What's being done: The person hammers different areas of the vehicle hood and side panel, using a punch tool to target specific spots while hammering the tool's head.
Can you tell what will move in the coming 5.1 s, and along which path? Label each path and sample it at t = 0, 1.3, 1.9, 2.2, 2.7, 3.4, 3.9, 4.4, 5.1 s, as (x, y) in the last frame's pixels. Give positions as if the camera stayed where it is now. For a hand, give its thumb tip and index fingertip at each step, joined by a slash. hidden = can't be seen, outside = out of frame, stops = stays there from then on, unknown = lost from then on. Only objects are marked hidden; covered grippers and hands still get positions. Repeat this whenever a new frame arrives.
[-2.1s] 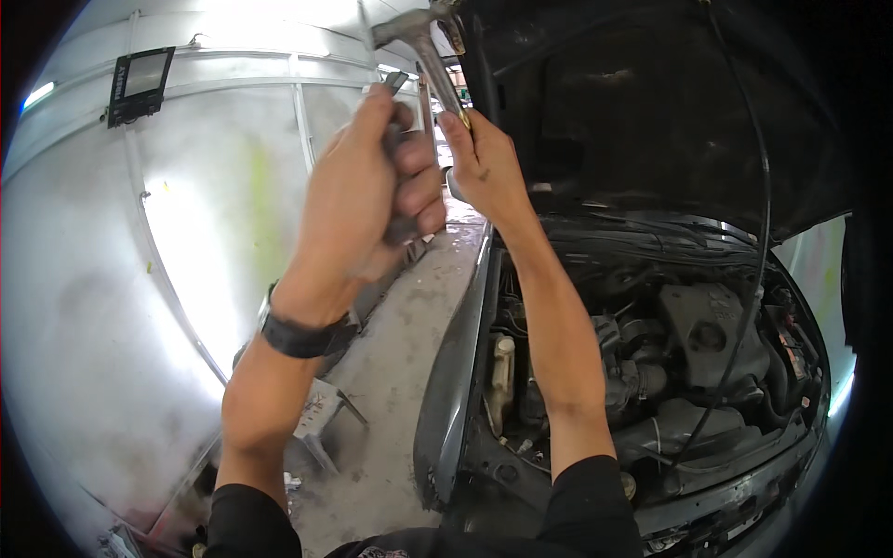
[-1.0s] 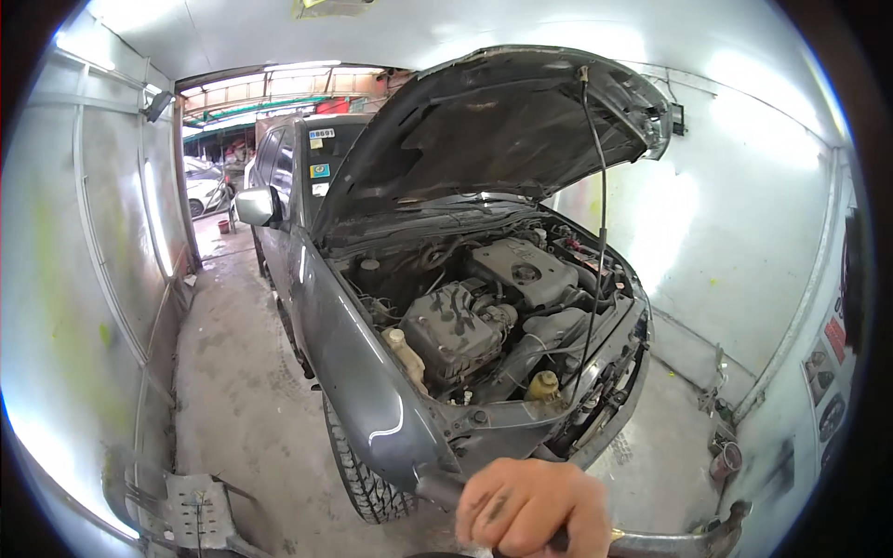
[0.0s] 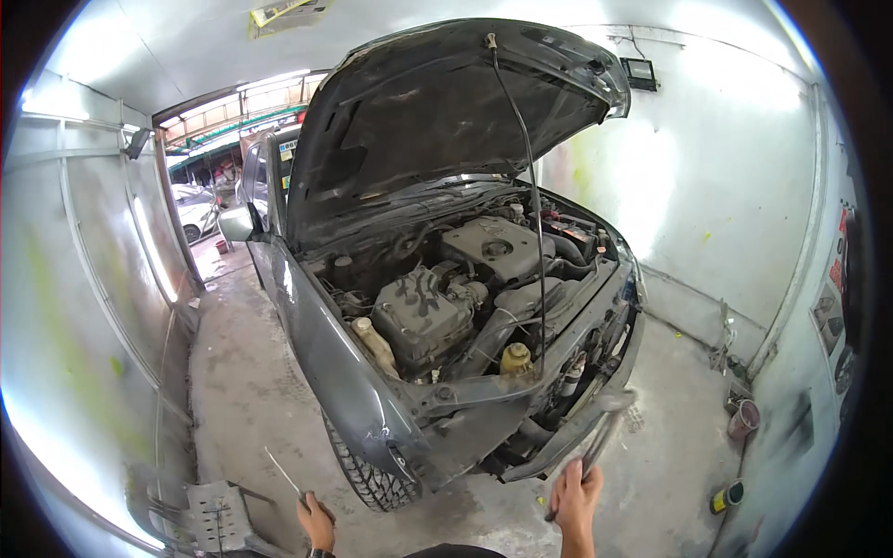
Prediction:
metal hammer: (593, 449) outside (416, 493) (384, 500) (417, 489) (402, 490) stops
black-handled screwdriver punch: (299, 492) (354, 440) (360, 438) (372, 456) (352, 194) (363, 143) (371, 139) (358, 132) (327, 127)
left hand: (312, 491)/(316, 495) (360, 446)/(370, 456) (363, 449)/(372, 463) (375, 466)/(392, 477) (343, 218)/(372, 223) (357, 153)/(385, 166) (364, 150)/(393, 162) (352, 137)/(378, 158) (323, 125)/(343, 143)
right hand: (589, 458)/(567, 476) (614, 508)/(585, 509) (403, 505)/(407, 518) (370, 514)/(379, 524) (397, 495)/(401, 505) (383, 500)/(396, 504) (377, 499)/(392, 501) (371, 496)/(385, 500) (384, 493)/(391, 500)

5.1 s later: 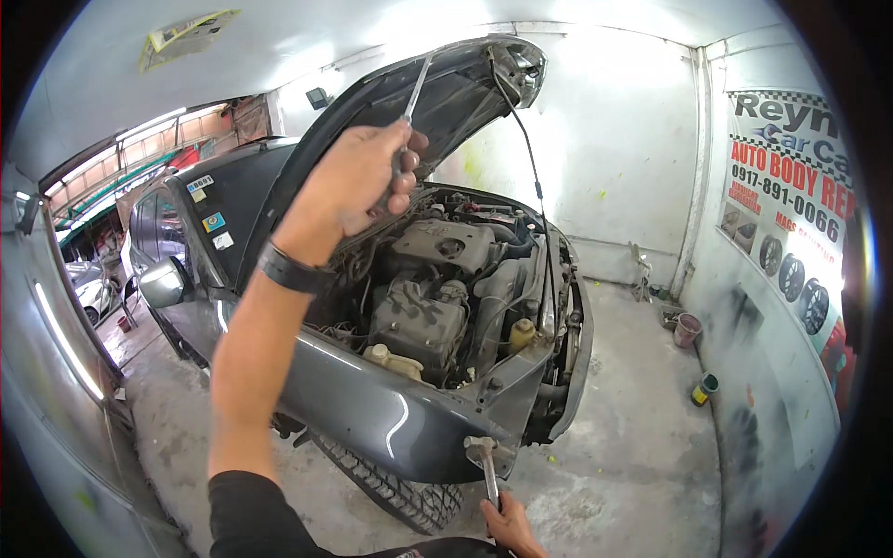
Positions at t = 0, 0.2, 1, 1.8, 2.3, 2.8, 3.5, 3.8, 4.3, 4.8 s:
metal hammer: (493, 485) (485, 485) (497, 480) (497, 484) (494, 489) (500, 495) (500, 496) (501, 496) (506, 497) (506, 502)
black-handled screwdriver punch: (406, 123) (387, 98) (423, 93) (411, 82) (438, 106) (438, 102) (416, 97) (422, 111) (405, 99) (440, 170)
left hand: (408, 119)/(422, 142) (399, 80)/(408, 108) (436, 86)/(450, 97) (430, 65)/(444, 77) (445, 99)/(460, 103) (441, 95)/(457, 99) (426, 87)/(438, 98) (434, 108)/(443, 113) (405, 89)/(425, 106) (453, 192)/(460, 196)
right hand: (484, 500)/(488, 504) (478, 501)/(483, 503) (490, 497)/(495, 504) (491, 500)/(492, 504) (486, 504)/(489, 510) (494, 510)/(497, 517) (495, 510)/(499, 517) (497, 511)/(500, 518) (499, 513)/(503, 520) (502, 517)/(504, 524)

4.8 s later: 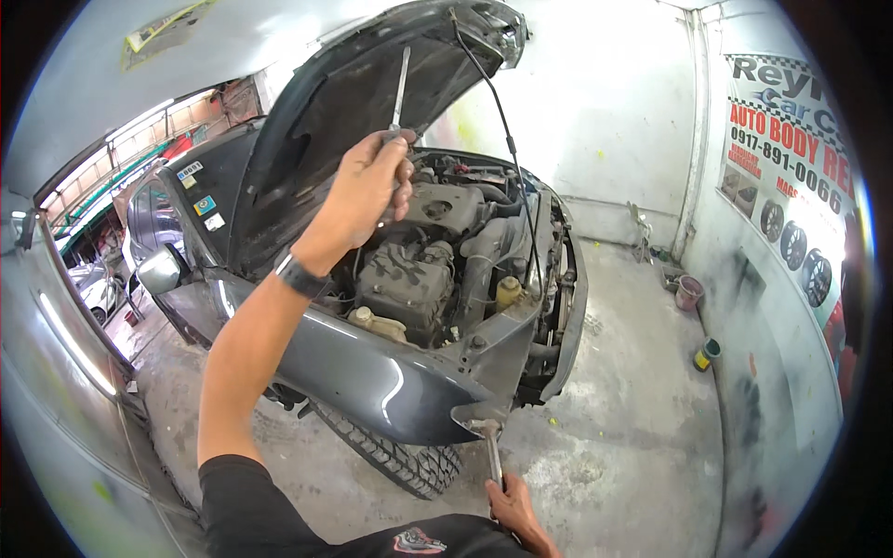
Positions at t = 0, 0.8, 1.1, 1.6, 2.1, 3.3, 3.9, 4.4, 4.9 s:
metal hammer: (495, 465) (541, 397) (460, 293) (376, 154) (345, 107) (257, 175) (370, 345) (459, 351) (426, 315)
black-handled screwdriver punch: (395, 128) (399, 385) (346, 430) (323, 461) (269, 442) (309, 474) (338, 517) (357, 541) (243, 108)
left hand: (408, 148)/(419, 152) (394, 397)/(414, 394) (348, 438)/(363, 439) (326, 463)/(339, 467) (280, 444)/(292, 455) (311, 477)/(324, 480) outside (364, 534)/(370, 543) (267, 132)/(255, 171)
right hand: (491, 480)/(495, 488) (532, 418)/(521, 422) (467, 304)/(434, 313) (377, 148)/(346, 158) (357, 105)/(316, 118) (265, 186)/(254, 224) (388, 351)/(392, 361) (464, 357)/(459, 376) (434, 326)/(434, 344)

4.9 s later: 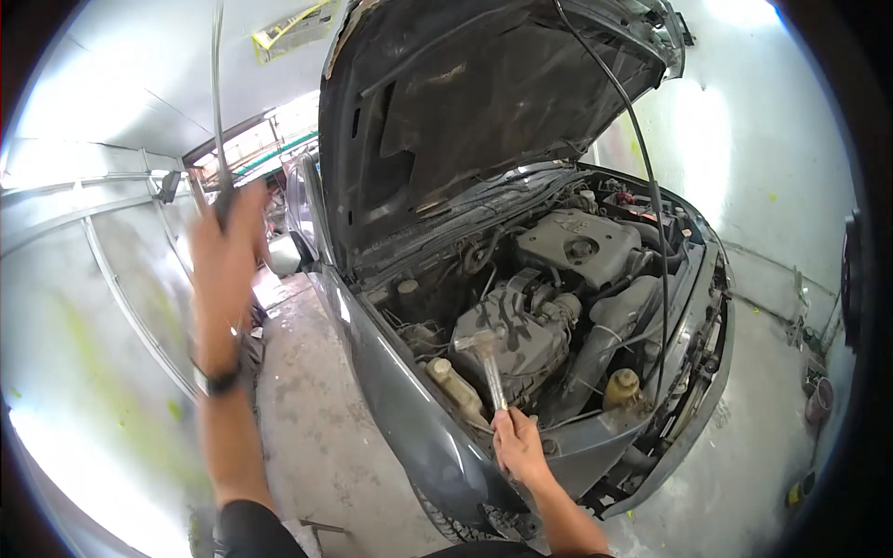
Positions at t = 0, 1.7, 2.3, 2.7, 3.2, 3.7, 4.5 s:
metal hammer: (497, 393) (351, 178) (450, 164) (440, 160) (375, 163) (326, 158) (311, 155)
right hand: (499, 410)/(493, 429) (355, 197)/(323, 236) (422, 171)/(386, 196) (411, 170)/(378, 204) (358, 180)/(333, 208) (332, 173)/(306, 212) (351, 175)/(319, 216)

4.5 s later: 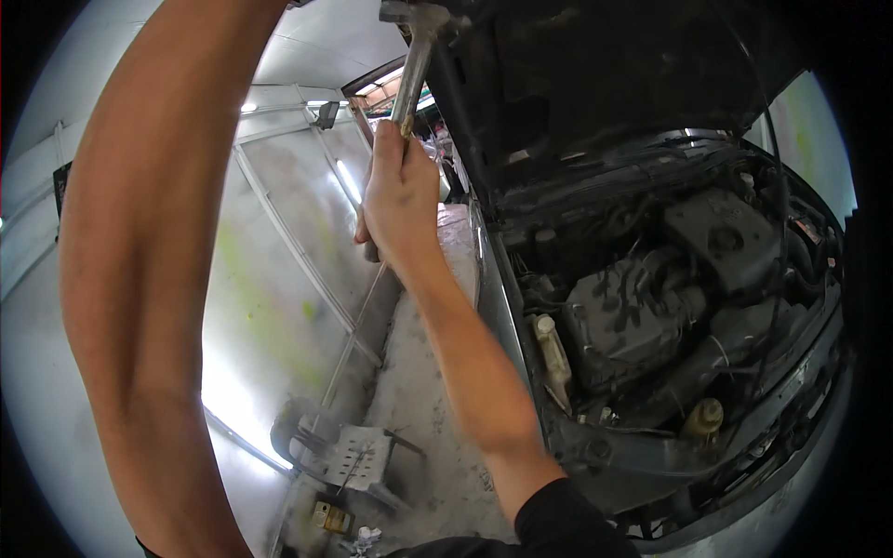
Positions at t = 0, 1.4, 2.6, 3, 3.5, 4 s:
metal hammer: (403, 112) (486, 144) (519, 429) (620, 543) (671, 556) outside
black-handled screwdriver punch: hidden hidden outside (510, 319) (611, 327) (596, 132)
left hand: outside outside outside (507, 338)/(514, 346) (594, 342)/(620, 344) (583, 148)/(623, 130)
right hand: (443, 129)/(415, 166) (436, 140)/(400, 171) (514, 453)/(505, 473) outside outside outside

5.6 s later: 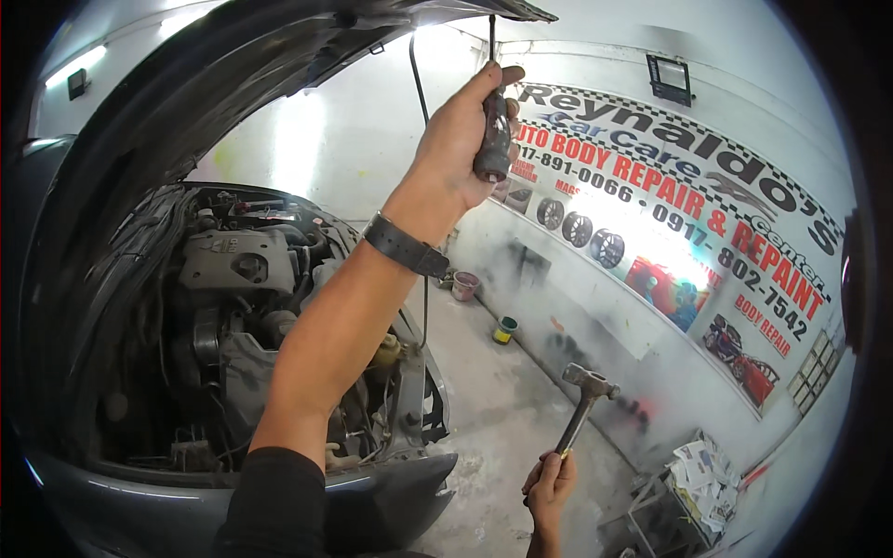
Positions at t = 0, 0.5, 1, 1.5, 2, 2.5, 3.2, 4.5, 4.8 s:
metal hammer: (571, 432) (555, 436) (599, 373) (665, 253) (652, 209) (710, 308) (711, 303) (674, 279) (690, 336)
black-handled screwdriver punch: (494, 91) (508, 76) (526, 47) (578, 56) (578, 37) (596, 40) (586, 40) (583, 39) (596, 44)
left hand: (492, 70)/(522, 83) (500, 55)/(532, 69) (510, 20)/(532, 30) (542, 21)/(563, 31) (551, 17)/(574, 21) (555, 17)/(597, 27) (544, 13)/(580, 27) (543, 12)/(584, 29) (543, 14)/(577, 26)
right hand: (552, 451)/(544, 457) (542, 456)/(530, 466) (567, 389)/(562, 393) (617, 269)/(609, 272) (616, 230)/(610, 251) (665, 285)/(632, 299) (653, 278)/(624, 286) (628, 286)/(613, 301) (655, 332)/(631, 344)

